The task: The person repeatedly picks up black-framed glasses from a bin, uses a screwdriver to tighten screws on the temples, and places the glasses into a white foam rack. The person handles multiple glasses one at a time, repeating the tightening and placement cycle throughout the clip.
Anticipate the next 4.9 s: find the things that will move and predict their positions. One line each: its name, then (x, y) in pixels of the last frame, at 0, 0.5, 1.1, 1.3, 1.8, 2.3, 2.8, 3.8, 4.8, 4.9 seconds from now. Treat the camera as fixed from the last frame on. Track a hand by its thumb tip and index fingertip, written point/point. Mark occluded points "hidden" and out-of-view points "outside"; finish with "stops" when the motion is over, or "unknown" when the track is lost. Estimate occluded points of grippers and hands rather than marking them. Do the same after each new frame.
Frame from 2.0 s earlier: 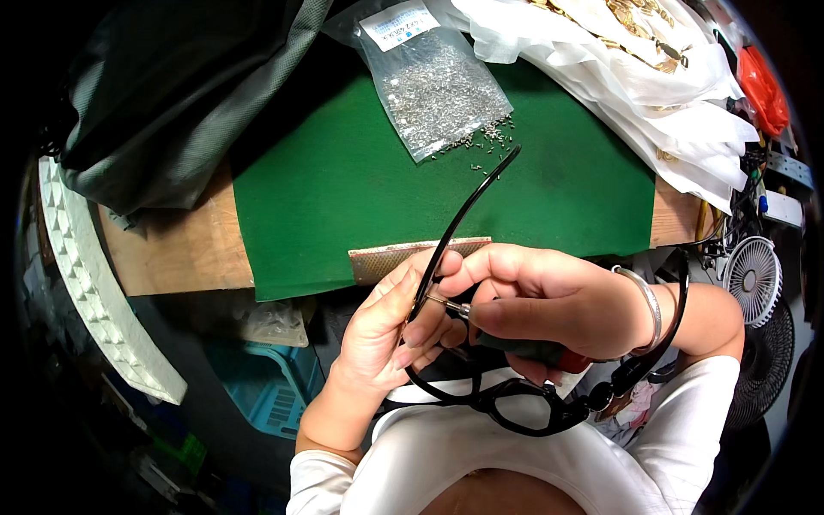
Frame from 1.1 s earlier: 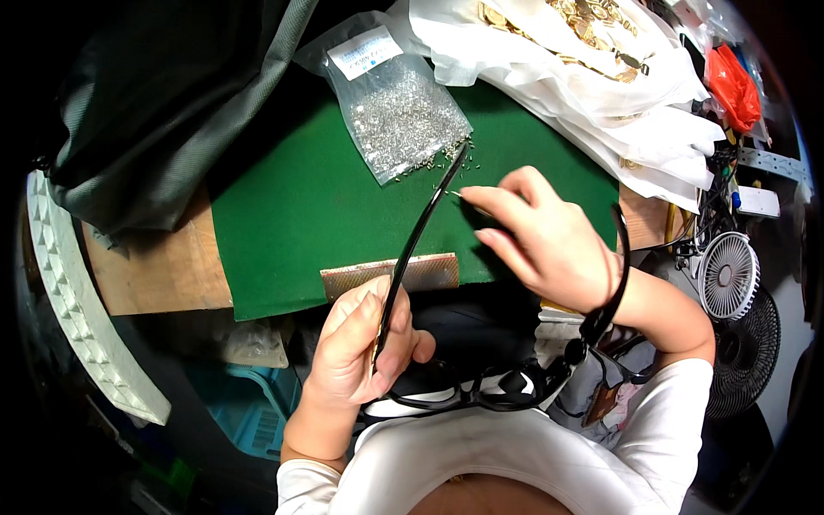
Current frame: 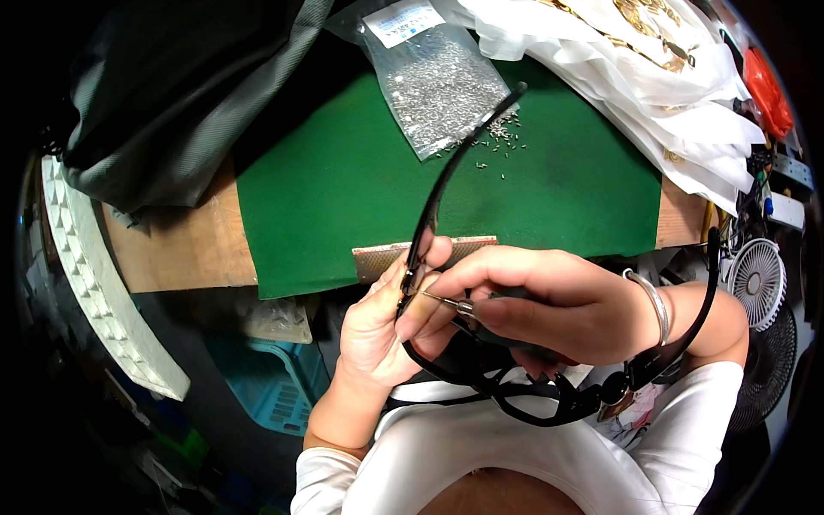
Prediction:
black glasses frame: (492, 384) (495, 384) (500, 372) (464, 360) (199, 355) (158, 262) (138, 256) stops
green and red electric screwdriver: (515, 337) (516, 346) (526, 328) (550, 212) (548, 217) (534, 207) (532, 200) (577, 200) hidden hidden
left hand: (389, 275)/(439, 231) (401, 279)/(455, 240) (405, 253)/(465, 228) (400, 314)/(430, 233) (127, 369)/(122, 325) (131, 282)/(142, 268) unknown
right hand: (487, 312)/(451, 316) (480, 309)/(459, 309) (497, 305)/(467, 286) (535, 225)/(521, 191) (522, 228)/(513, 204) (511, 216)/(502, 199) (506, 212)/(502, 197) (556, 205)/(550, 186) (629, 7)/(629, 8) (635, 4)/(640, 5)

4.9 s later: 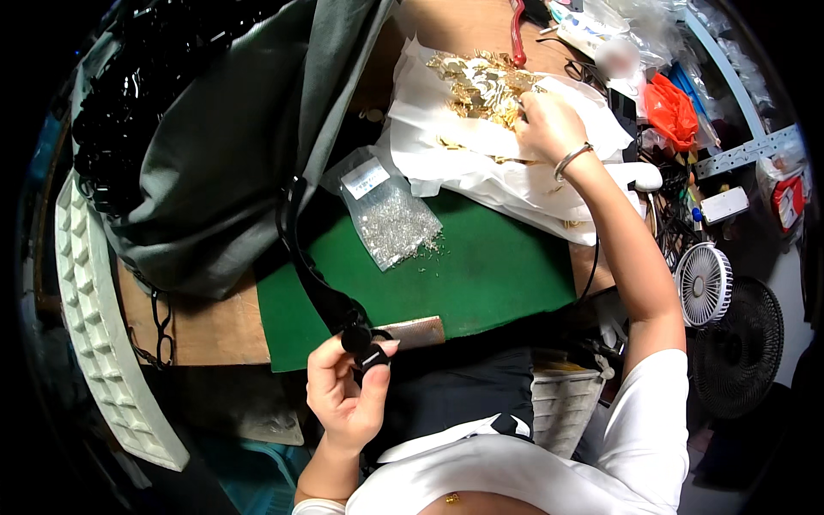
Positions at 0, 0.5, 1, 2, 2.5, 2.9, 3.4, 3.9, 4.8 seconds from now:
black glasses frame: (335, 306) (354, 312) (368, 309) (349, 369) (383, 388) (437, 396) (434, 406) (442, 406) (460, 400)
green and red electric screwdriver: hidden (561, 135) (460, 306) (456, 307) (474, 285) (470, 286) (458, 362) (457, 370) (469, 283)
gold metal ornament: hidden (513, 134) (414, 333) (277, 374) hidden hidden hidden hidden (393, 367)
left hand: (382, 366)/(354, 334) (404, 356)/(389, 325) (416, 351)/(411, 331) (280, 384)/(284, 353) (268, 377)/(294, 388) (353, 347)/(388, 340) (361, 342)/(392, 321) (372, 337)/(404, 324) (374, 330)/(400, 349)
right hand: (522, 115)/(528, 112) (515, 146)/(526, 149) (422, 338)/(435, 313) (447, 323)/(437, 271) (469, 302)/(451, 275) (467, 300)/(444, 275) (440, 354)/(415, 352) (424, 351)/(410, 358) (459, 304)/(443, 276)

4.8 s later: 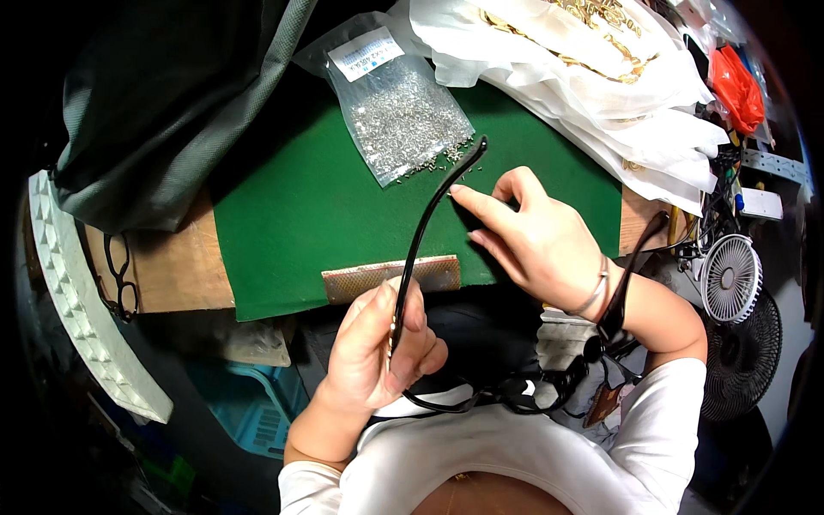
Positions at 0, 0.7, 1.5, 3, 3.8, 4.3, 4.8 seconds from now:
black glasses frame: (483, 394) (460, 369) (462, 384) (315, 312) (295, 292) (353, 255) (362, 254)
green and red electric screwdriver: (505, 216) (498, 218) (478, 342) (513, 221) outside (667, 20) (528, 264)
gold metal ornament: hidden hidden hidden hidden hidden outside (434, 300)
left hand: (367, 278)/(404, 312) (340, 275)/(383, 236) (362, 287)/(406, 254) (212, 275)/(230, 235) (332, 388)/(264, 313) (421, 338)/(388, 286) (452, 331)/(422, 281)
right hand: (486, 242)/(470, 201) (483, 230)/(464, 197) (443, 306)/(408, 319) (496, 240)/(483, 209) outside (596, 4)/(589, 3) (451, 301)/(457, 266)

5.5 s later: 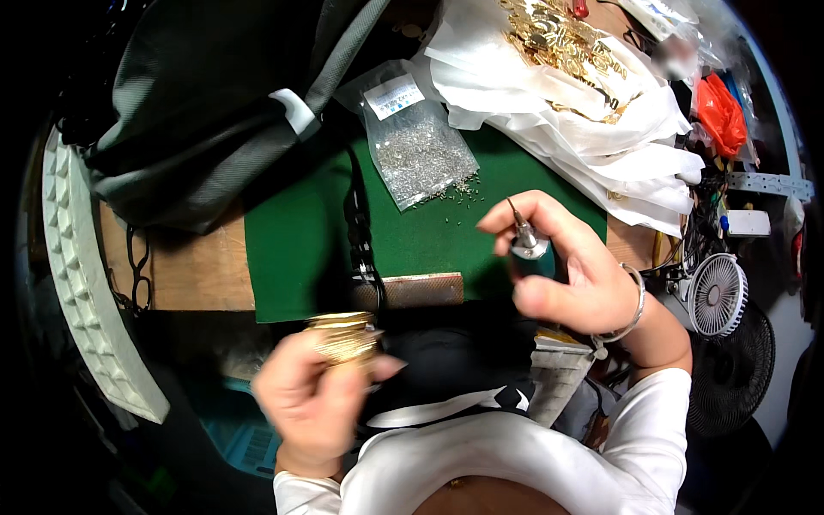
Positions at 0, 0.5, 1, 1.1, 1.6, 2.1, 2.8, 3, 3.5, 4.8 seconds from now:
black glasses frame: (363, 303) (371, 333) (461, 386) (456, 387) (446, 398) (449, 399) (460, 401) (479, 387) (472, 371) (463, 387)
green and red electric screwdriver: (532, 252) (498, 241) (494, 240) (487, 244) (471, 346) (475, 348) (485, 333) (500, 242) (513, 248) (480, 344)
gold metal ornament: (342, 337) (289, 376) (369, 357) (367, 355) hidden hidden hidden (400, 339) (388, 328) hidden
left hand: (368, 363)/(360, 335) (290, 383)/(272, 307) (344, 313)/(385, 324) (350, 308)/(401, 285) (361, 298)/(406, 281) (373, 295)/(415, 283) (375, 288)/(420, 276) (387, 285)/(417, 315) (369, 326)/(417, 290) (380, 304)/(412, 273)
right hand: (497, 299)/(489, 238) (487, 258)/(470, 227) (490, 256)/(465, 224) (488, 254)/(466, 226) (440, 320)/(406, 329) (441, 316)/(418, 328) (458, 314)/(440, 317) (479, 267)/(467, 226) (500, 266)/(485, 235) (449, 319)/(427, 333)

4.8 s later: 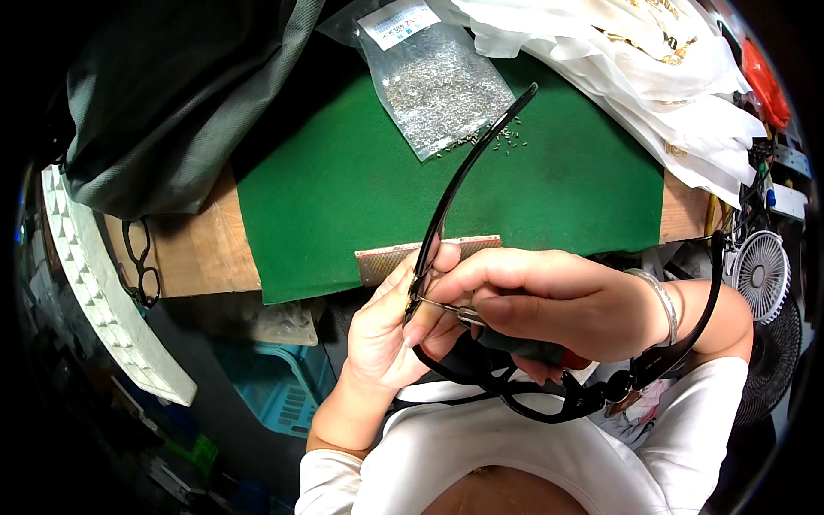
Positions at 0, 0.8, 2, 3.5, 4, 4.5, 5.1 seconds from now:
black glasses frame: (497, 384) (505, 381) (139, 281) hidden hidden hidden hidden
green and red electric screwdriver: (521, 340) (524, 335) (533, 203) hidden (543, 199) (530, 209) (583, 204)
white foam rack: (98, 296) (98, 296) (98, 296) (79, 271) (107, 317) (121, 337) (121, 337)
left hand: (399, 279)/(438, 237) (412, 260)/(463, 234) (182, 257)/(121, 271) (72, 180)/(58, 173) (163, 314)/(135, 302) (74, 209)/(59, 205) unknown
right hand: (483, 307)/(455, 322) (487, 310)/(460, 295) (516, 199)/(512, 186) unknown

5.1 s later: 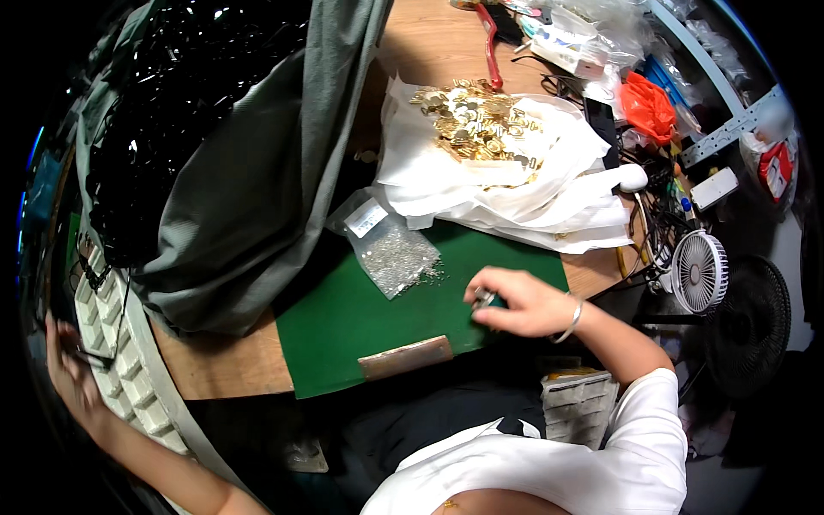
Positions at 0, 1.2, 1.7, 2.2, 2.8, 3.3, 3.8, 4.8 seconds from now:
black glasses frame: (100, 350) (362, 328) (385, 342) (380, 349) (375, 379) (383, 385) (446, 405) (442, 412)
green and red electric screwdriver: (487, 300) (516, 155) (447, 318) (430, 326) (460, 316) (469, 302) (473, 297) (451, 379)
gold metal ornament: hidden hidden (413, 349) (409, 368) (321, 382) (320, 410) hidden hidden
left hand: (54, 321)/(53, 303) (408, 372)/(378, 337) (426, 378)/(414, 344) (420, 374)/(418, 362) (316, 398)/(338, 390) (288, 393)/(312, 388) (363, 370)/(392, 373) (376, 361)/(411, 348)
right hand: (482, 313)/(475, 293) (496, 165)/(517, 155) (421, 353)/(432, 329) (404, 361)/(417, 333) (447, 334)/(435, 286) (471, 317)/(460, 289) (466, 312)/(447, 290) (426, 365)/(410, 378)

